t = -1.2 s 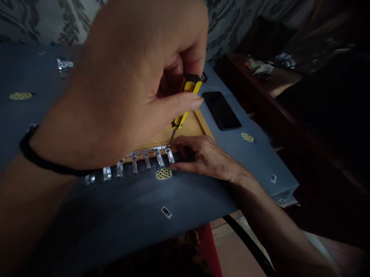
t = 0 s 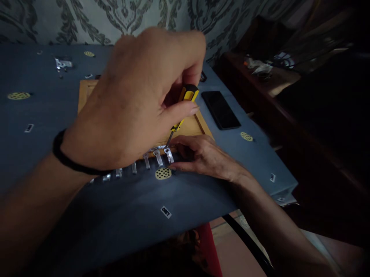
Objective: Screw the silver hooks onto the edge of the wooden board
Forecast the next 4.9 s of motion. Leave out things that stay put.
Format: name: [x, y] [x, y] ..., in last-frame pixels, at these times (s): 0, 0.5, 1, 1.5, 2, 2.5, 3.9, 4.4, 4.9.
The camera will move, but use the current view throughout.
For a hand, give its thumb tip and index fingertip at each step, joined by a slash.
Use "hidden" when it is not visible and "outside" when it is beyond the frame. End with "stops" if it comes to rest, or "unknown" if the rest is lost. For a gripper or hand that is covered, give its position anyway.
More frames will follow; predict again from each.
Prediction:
yellow and black screwdriver: [181, 117] [177, 114] [179, 116] [180, 116] [180, 116] [179, 116] hidden [177, 110] [172, 122]
left hand: [194, 102]/[191, 91] [192, 100]/[185, 90] [196, 102]/[193, 90] [197, 102]/[191, 91] [192, 105]/[191, 90] [185, 102]/[187, 91] unknown
right hand: [168, 166]/[168, 149] [168, 166]/[168, 149] [168, 166]/[167, 147] [168, 166]/[167, 148] [168, 166]/[168, 149] [168, 165]/[168, 148] [169, 167]/[168, 148] [172, 168]/[170, 145] [165, 172]/[162, 158]

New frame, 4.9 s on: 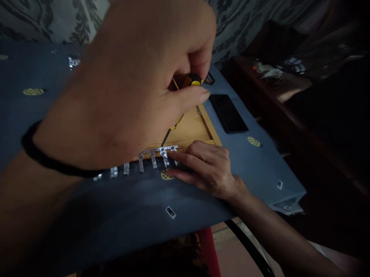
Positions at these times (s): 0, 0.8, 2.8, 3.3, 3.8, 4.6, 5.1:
yellow and black screwdriver: [179, 119] [184, 106] [174, 123] [174, 119] stops
left hand: [203, 92]/[191, 85] [198, 95]/[192, 91] [200, 111]/[192, 107] [191, 106]/[190, 94] [192, 106]/[185, 96] [195, 106]/[194, 103] [197, 109]/[186, 95]

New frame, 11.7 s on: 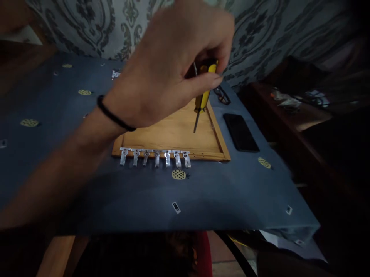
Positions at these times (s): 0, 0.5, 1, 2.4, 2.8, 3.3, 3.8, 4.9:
yellow and black screwdriver: [202, 99] [181, 115] [198, 177] [168, 128] [173, 128] stops
left hand: [222, 73]/[212, 74] [189, 101]/[190, 103] unknown

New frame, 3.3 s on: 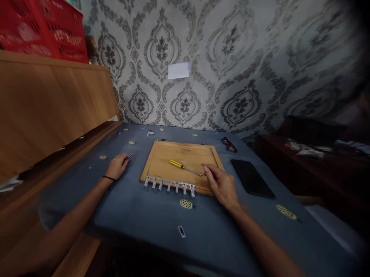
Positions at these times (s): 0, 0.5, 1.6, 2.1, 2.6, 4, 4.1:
left hand: [131, 162]/[129, 157] [150, 134]/[149, 131] [147, 138]/[145, 135] [144, 144]/[144, 141] unknown

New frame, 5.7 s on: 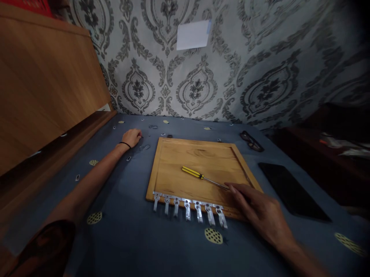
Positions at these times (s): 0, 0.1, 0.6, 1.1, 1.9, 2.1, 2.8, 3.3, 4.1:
silver hook: [145, 148] [145, 148] [145, 148] [145, 153] [184, 204] [193, 206] [224, 209] [250, 219] [245, 221]
right hand: [231, 190]/[223, 187] [231, 190]/[223, 188] [231, 190]/[224, 188] [231, 190]/[224, 188] [222, 198]/[215, 193] [214, 203]/[205, 192] [226, 212]/[221, 211] [253, 227]/[253, 235] [249, 231]/[246, 240]

